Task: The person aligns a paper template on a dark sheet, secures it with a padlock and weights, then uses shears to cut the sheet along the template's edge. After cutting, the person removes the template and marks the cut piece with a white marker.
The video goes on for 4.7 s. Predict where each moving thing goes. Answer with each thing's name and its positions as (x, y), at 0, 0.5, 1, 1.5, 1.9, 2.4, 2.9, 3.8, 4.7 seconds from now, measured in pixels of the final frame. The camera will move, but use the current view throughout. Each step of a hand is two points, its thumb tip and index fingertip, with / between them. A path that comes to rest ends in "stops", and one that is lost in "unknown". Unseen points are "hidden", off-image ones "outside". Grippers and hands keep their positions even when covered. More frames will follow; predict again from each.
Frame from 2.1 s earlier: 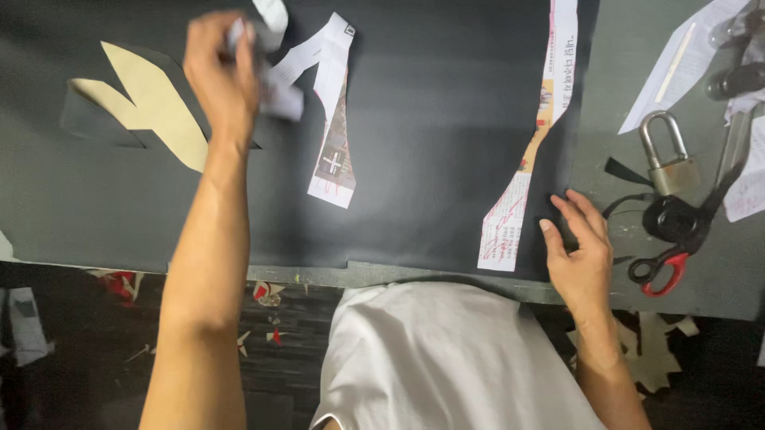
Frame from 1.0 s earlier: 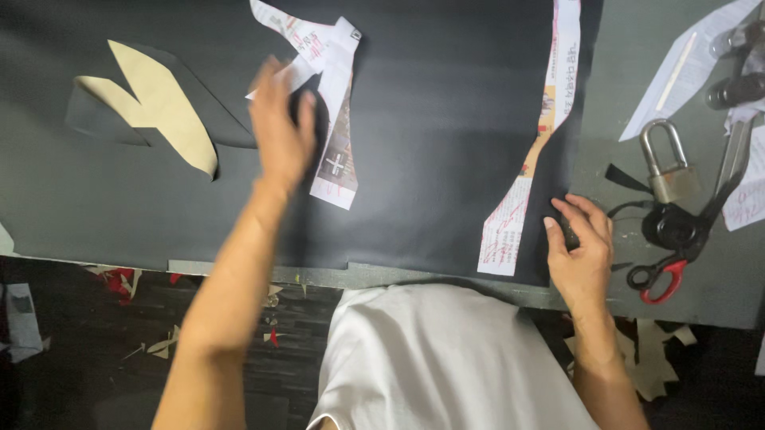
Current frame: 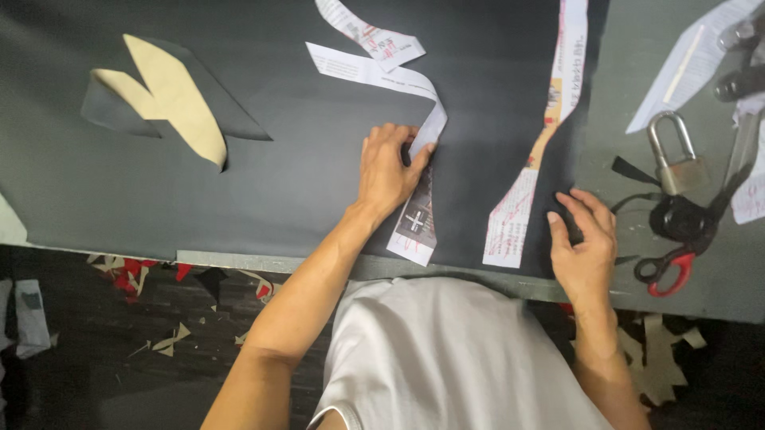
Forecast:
paper template with a white cross print: (434, 117) (445, 135) (539, 115) (613, 75) (611, 87) (578, 104) (574, 88) (571, 69) (575, 82)
long paper template with an orange band: (551, 119) (538, 105) (579, 86) outside outside (407, 46) stops
left hand: (429, 145)/(419, 133) (442, 162)/(443, 138) (505, 92)/(539, 82) (572, 74)/(604, 42) (443, 61)/(451, 26) (590, 88)/(584, 43) (556, 30)/outside (557, 165)/(569, 109) (552, 205)/(567, 155)
right hand: (552, 216)/(559, 195) (485, 195)/(502, 151) (508, 254)/(504, 211) (577, 191)/(558, 193) (570, 194)/(552, 198) (543, 217)/(533, 221) (550, 221)/(544, 216) (554, 242)/(568, 248) (543, 251)/(560, 258)

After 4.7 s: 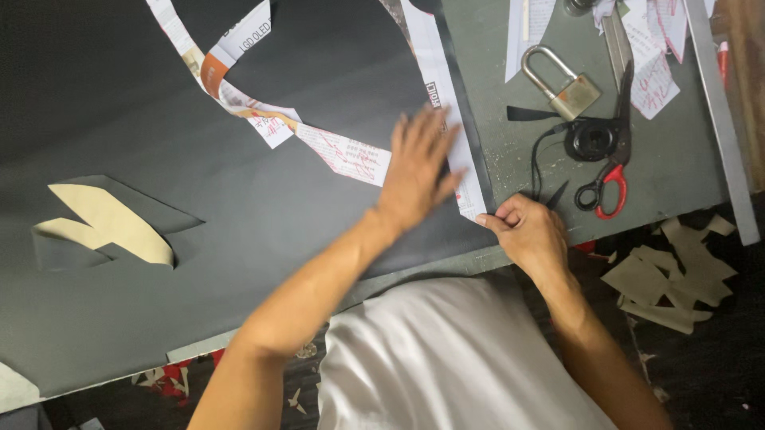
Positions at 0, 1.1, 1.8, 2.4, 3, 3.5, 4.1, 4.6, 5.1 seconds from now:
paper template with a white cross print: (429, 50) (431, 63) (427, 66) (424, 68) (434, 58) stops
brass padlock: (565, 87) (565, 87) (565, 87) (565, 87) (565, 87) (565, 87) (565, 87) (543, 91) (524, 151)
left hand: (465, 177)/(455, 125) (470, 194)/(461, 155) (466, 196)/(453, 128) (474, 224)/(451, 157) (473, 225)/(450, 157) (474, 225)/(451, 157) (476, 226)/(452, 157) (474, 230)/(451, 159) (477, 232)/(457, 161)
right hand: (479, 219)/(500, 218) (484, 221)/(501, 219) (485, 221)/(500, 221) (517, 204)/(513, 211) (512, 206)/(508, 212) (510, 207)/(508, 213) (559, 130)/(569, 111) (546, 114)/(566, 65) (522, 172)/(526, 126)

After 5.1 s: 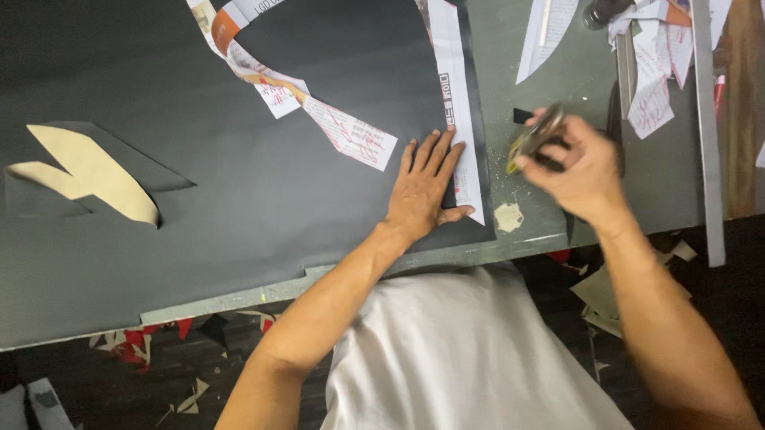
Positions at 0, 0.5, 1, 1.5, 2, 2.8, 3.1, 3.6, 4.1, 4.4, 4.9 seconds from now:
brass padlock: (534, 139) (497, 182) (490, 189) stops
dark metal socket weight: (604, 11) (604, 11) (604, 11) (604, 11) outside (472, 66) (471, 58) (474, 49) (470, 24) (478, 44) (478, 44)
left hand: (468, 218)/(459, 143) (478, 219)/(472, 143) (459, 183)/(480, 137) (458, 53)/(460, 14) (473, 64)/(460, 3) (450, 42)/outside (453, 40)/outside (454, 37)/outside (444, 42)/outside (437, 34)/outside (443, 22)/outside
right hand: (523, 162)/(535, 115) (490, 203)/(493, 157) (530, 187)/(531, 135) outside (649, 11)/outside (473, 90)/(468, 51) (476, 82)/(469, 41) (479, 73)/(472, 31) (472, 50)/(469, 2) outside outside

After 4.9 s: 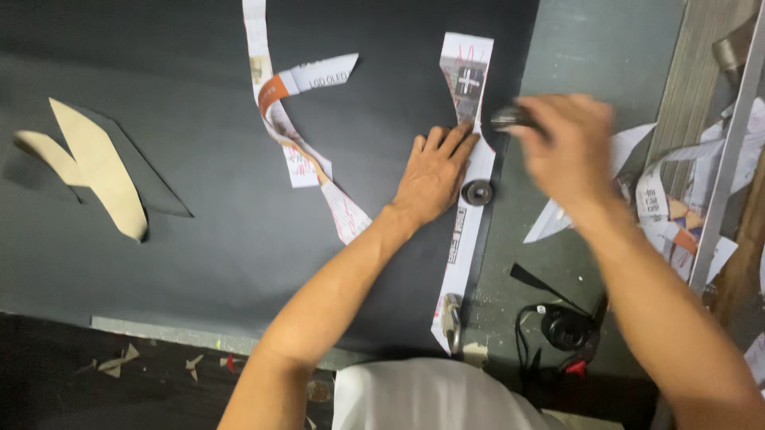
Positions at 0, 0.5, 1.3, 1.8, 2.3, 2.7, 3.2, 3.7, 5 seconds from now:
silver metal socket weight: (512, 118) (480, 40) stops
long metal ruler: (721, 197) (721, 197) hidden hidden (754, 203) (464, 14) outside outside outside
white marker pencil: (576, 182) (576, 182) (576, 182) (576, 182) (576, 182) (576, 182) (576, 182) (576, 182) (598, 10)
left hand: (462, 166)/(474, 133) (447, 150)/(442, 112) (416, 319)/(425, 308) (425, 326)/(434, 313) (433, 250)/(440, 230) (410, 71)/(421, 11) (414, 16)/outside (414, 3)/outside outside
right hand: (521, 132)/(528, 107) (561, 106)/(573, 87) (685, 274)/(695, 269) (709, 347)/(703, 341) (715, 219)/(751, 208) (525, 50)/(538, 14) (596, 19)/outside (607, 22)/outside (613, 18)/outside

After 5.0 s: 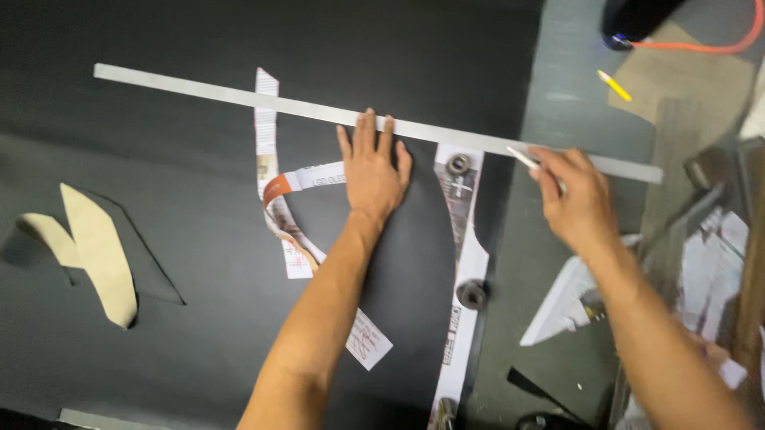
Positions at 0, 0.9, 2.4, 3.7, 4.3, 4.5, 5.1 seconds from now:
long paper template with an orange band: (274, 231) (274, 231) (240, 253) (257, 258) stops
long metal ruler: (382, 123) (382, 123) (485, 287) (442, 304) (440, 301) stops
white marker pencil: (532, 166) (482, 131) hidden outside outside outside (487, 227)
left hand: (401, 146)/(388, 118) (398, 146)/(385, 117) (307, 266)/(306, 247) (453, 297)/(463, 212) (451, 297)/(462, 210) (454, 297)/(466, 211) (454, 303)/(464, 216)
right hand: (540, 174)/(535, 154) (505, 130)/(480, 128) outside outside outside outside (490, 232)/(491, 218)

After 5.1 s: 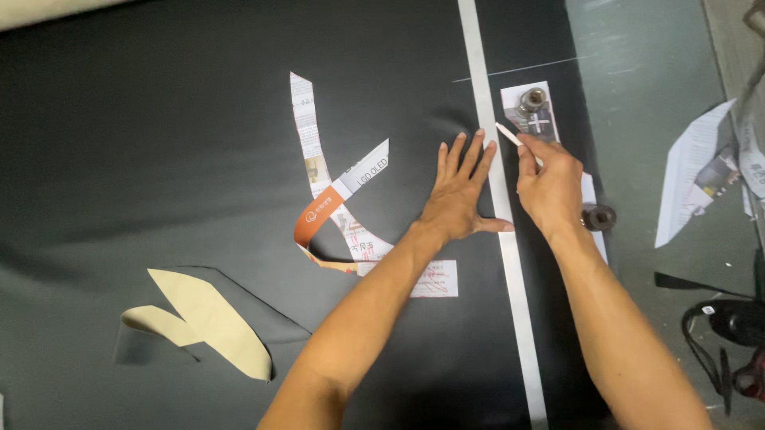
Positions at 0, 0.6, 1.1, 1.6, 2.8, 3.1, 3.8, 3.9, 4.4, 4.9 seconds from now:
long metal ruler: (506, 227) (506, 227) (506, 227) (475, 320) (569, 281) (577, 283) (567, 285) (568, 285) (565, 286) (563, 289)
white marker pencil: (518, 143) (489, 76) (543, 290) outside outside outside outside outside outside outside
left hand: (510, 236)/(491, 142) (502, 241)/(484, 148) (498, 244)/(482, 153) (478, 298)/(451, 219) (577, 257)/(575, 224) (589, 272)/(589, 215) (574, 289)/(580, 208) (571, 288)/(579, 208) (573, 289)/(578, 209) (572, 298)/(573, 207)
right hand: (522, 147)/(520, 132) (502, 88)/(494, 81) (560, 333)/(551, 309) outside outside outside outside outside outside outside

